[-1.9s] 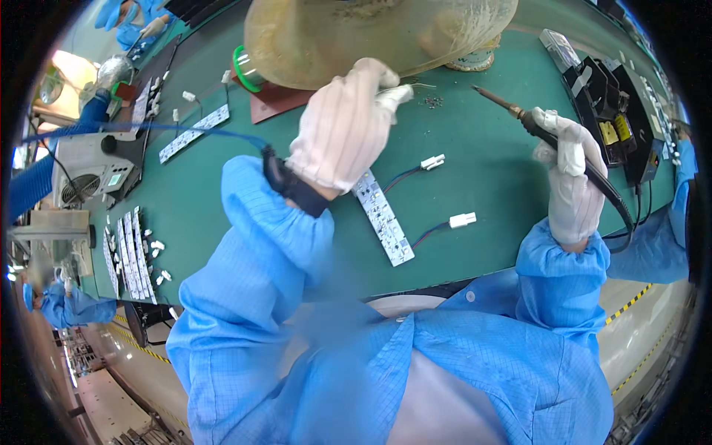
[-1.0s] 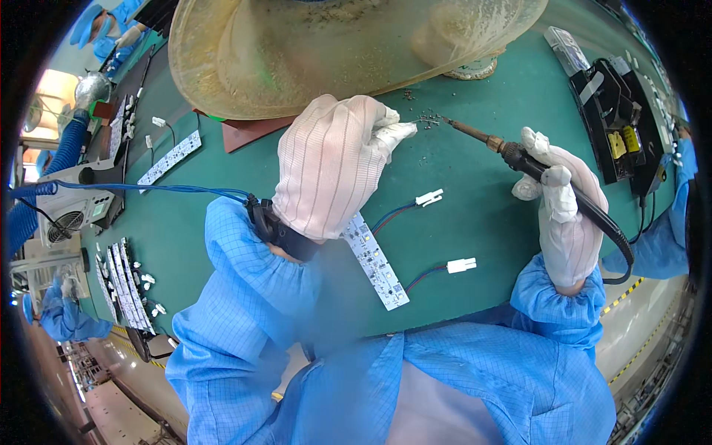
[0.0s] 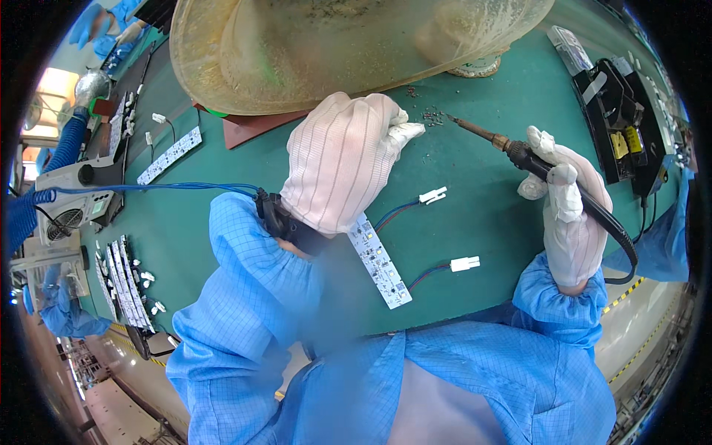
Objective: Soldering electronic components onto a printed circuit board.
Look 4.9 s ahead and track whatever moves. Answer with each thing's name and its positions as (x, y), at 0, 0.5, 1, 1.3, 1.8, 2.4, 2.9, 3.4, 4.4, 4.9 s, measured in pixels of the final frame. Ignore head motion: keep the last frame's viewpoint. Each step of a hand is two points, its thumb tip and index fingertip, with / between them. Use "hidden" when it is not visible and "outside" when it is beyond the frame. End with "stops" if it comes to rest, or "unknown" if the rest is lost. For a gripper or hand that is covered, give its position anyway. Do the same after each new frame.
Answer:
soldering iron with black handle: (531, 161) (533, 161) (536, 160) (538, 162) (539, 162) (538, 163) (540, 162) (543, 165) stops
thin silver solder wire: (428, 125) (425, 114) (423, 122) (427, 119) (424, 128) (422, 129) (434, 142) (427, 143) (428, 139) (427, 133)
left hand: (408, 134)/(391, 119) (403, 124)/(382, 117) (406, 135)/(386, 123) (406, 128)/(384, 118) (405, 144)/(387, 132) (404, 139)/(384, 128) (410, 153)/(397, 136) (404, 156)/(390, 136) (405, 151)/(389, 135) (406, 148)/(389, 130)
right hand: (555, 161)/(542, 145) (556, 164)/(545, 145) (564, 162)/(545, 142) (561, 161)/(548, 145) (560, 163)/(549, 147) (561, 163)/(549, 147) (562, 164)/(550, 145) (569, 165)/(553, 148) stops

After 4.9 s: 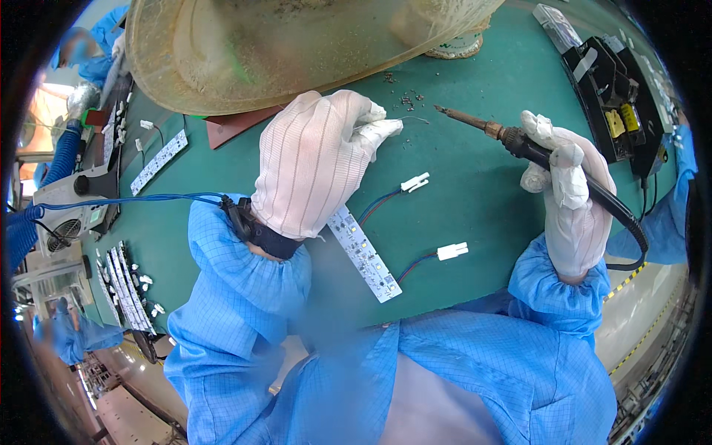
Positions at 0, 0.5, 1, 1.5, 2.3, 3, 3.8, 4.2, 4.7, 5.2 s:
soldering iron with black handle: (532, 149) (532, 149) (532, 149) (531, 153) (528, 155) (531, 150) (567, 119) (556, 118) stops
thin silver solder wire: (408, 118) (411, 122) (410, 122) (404, 110) (410, 115) (416, 118) (419, 108) (423, 109) (428, 113) (424, 122)
left hand: (387, 135)/(368, 118) (390, 136)/(368, 122) (389, 137)/(369, 122) (382, 127)/(362, 110) (390, 134)/(370, 117) (393, 136)/(376, 118) (397, 124)/(376, 107) (403, 129)/(378, 109) (406, 132)/(385, 113) (405, 136)/(382, 120)
right hand: (559, 140)/(539, 129) (560, 142)/(539, 128) (564, 141)/(538, 125) (560, 142)/(538, 131) (562, 144)/(533, 130) (560, 135)/(536, 124) (603, 106)/(559, 87) (587, 99)/(546, 89) (583, 100)/(543, 90) (575, 107)/(549, 86)

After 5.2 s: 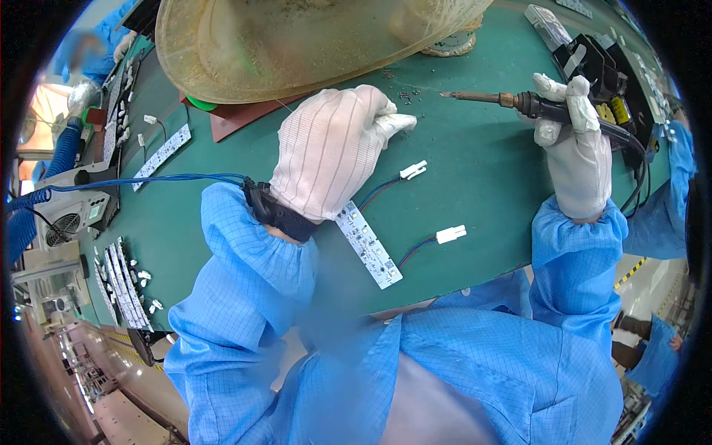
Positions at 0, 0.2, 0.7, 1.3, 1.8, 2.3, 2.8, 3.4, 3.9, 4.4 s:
soldering iron with black handle: (545, 108) (545, 107) (542, 109) (536, 110) (518, 117) (504, 118) (504, 119) (504, 119) (523, 119) (569, 206)
thin silver solder wire: (419, 116) (417, 115) (397, 104) (403, 112) (399, 113) (400, 113) (399, 115) (400, 115) (406, 97) (319, 220)
left hand: (402, 129)/(380, 114) (399, 128)/(379, 112) (385, 118)/(357, 109) (391, 125)/(362, 116) (381, 124)/(356, 112) (384, 125)/(362, 113) (385, 127)/(361, 115) (386, 127)/(362, 114) (374, 118)/(359, 104) (306, 232)/(289, 219)
right hand: (564, 99)/(539, 81) (564, 100)/(540, 81) (559, 102)/(535, 80) (557, 91)/(527, 86) (542, 92)/(513, 92) (530, 96)/(508, 95) (530, 99)/(508, 96) (529, 97)/(509, 96) (552, 89)/(512, 93) (624, 203)/(579, 174)

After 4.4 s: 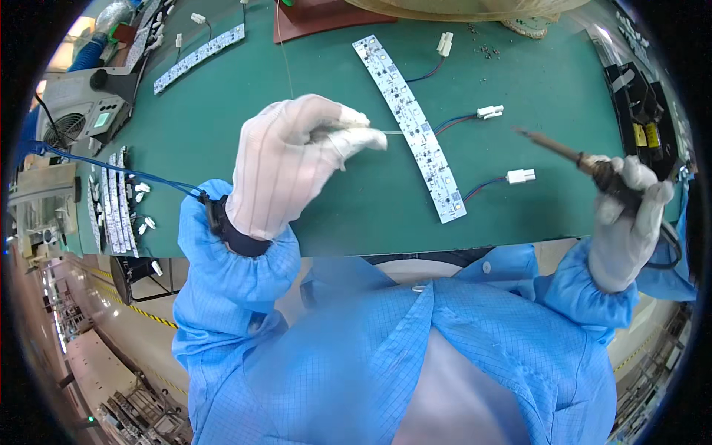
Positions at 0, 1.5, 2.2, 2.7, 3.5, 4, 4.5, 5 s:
soldering iron with black handle: (614, 184) (511, 231) (498, 232) (504, 232) (516, 232) (526, 229) (640, 116) (632, 114)
thin silver solder wire: (390, 132) (425, 165) (425, 169) (426, 169) (426, 170) (425, 169) (414, 157) (405, 142)
left hand: (372, 141)/(356, 124) (399, 174)/(382, 156) (404, 182)/(388, 158) (407, 184)/(389, 158) (407, 182)/(388, 158) (407, 182)/(389, 158) (403, 169)/(382, 146) (389, 147)/(368, 130)
right hand: (657, 192)/(626, 158) (541, 295)/(528, 227) (505, 304)/(505, 240) (505, 303)/(510, 248) (538, 294)/(523, 238) (559, 293)/(537, 230) (638, 113)/(629, 96) (647, 132)/(628, 97)

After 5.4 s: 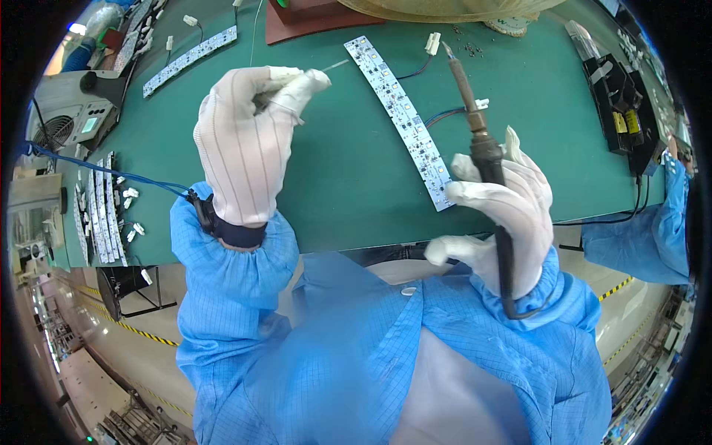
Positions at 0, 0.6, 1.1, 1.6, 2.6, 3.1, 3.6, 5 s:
soldering iron with black handle: (488, 161) (514, 142) (507, 119) (601, 117) (545, 115) (543, 117) (540, 114) (549, 232)
thin silver solder wire: (333, 67) (273, 39) (279, 42) (443, 52) (463, 80) (462, 77) (462, 79) (417, 166)
long white LED circuit board with three connectors: (405, 119) (388, 171) (389, 171) (407, 173) stops
left hand: (317, 84)/(295, 85) (264, 63)/(240, 67) (270, 66)/(245, 67) (399, 46)/(399, 36) (456, 75)/(423, 66) (454, 73)/(421, 61) (456, 76)/(424, 66) (389, 172)/(373, 151)
right hand: (431, 258)/(463, 185) (476, 192)/(494, 163) (487, 167)/(493, 137) (628, 133)/(607, 106) (563, 114)/(551, 101) (557, 118)/(551, 105) (559, 117)/(549, 105) (582, 289)/(559, 237)

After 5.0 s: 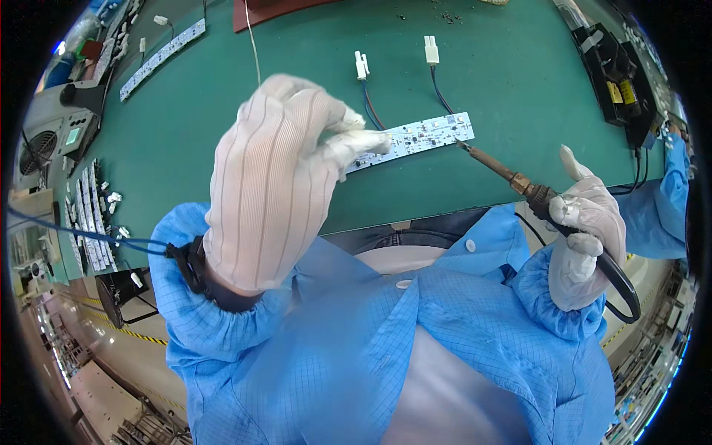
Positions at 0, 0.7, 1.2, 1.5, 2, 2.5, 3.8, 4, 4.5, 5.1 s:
soldering iron with black handle: (547, 205) (522, 200) (521, 198) (514, 199) (512, 205) (509, 208) (509, 207) (510, 207) (537, 212) (549, 197)
thin silver solder wire: (394, 138) (414, 138) (418, 138) (417, 137) (419, 137) (419, 141) (420, 140) (421, 140) (421, 141) (266, 134)
left hand: (363, 147)/(343, 125) (383, 143)/(374, 123) (386, 143)/(376, 123) (388, 141)/(373, 120) (391, 141)/(374, 118) (392, 147)/(378, 124) (391, 150)/(377, 128) unknown
right hand: (589, 269)/(560, 211) (564, 272)/(529, 209) (565, 265)/(530, 206) (550, 271)/(520, 207) (513, 251)/(519, 220) (512, 254)/(517, 221) (510, 279)/(513, 227) (516, 279)/(519, 223) (546, 280)/(556, 226) (590, 257)/(562, 212)

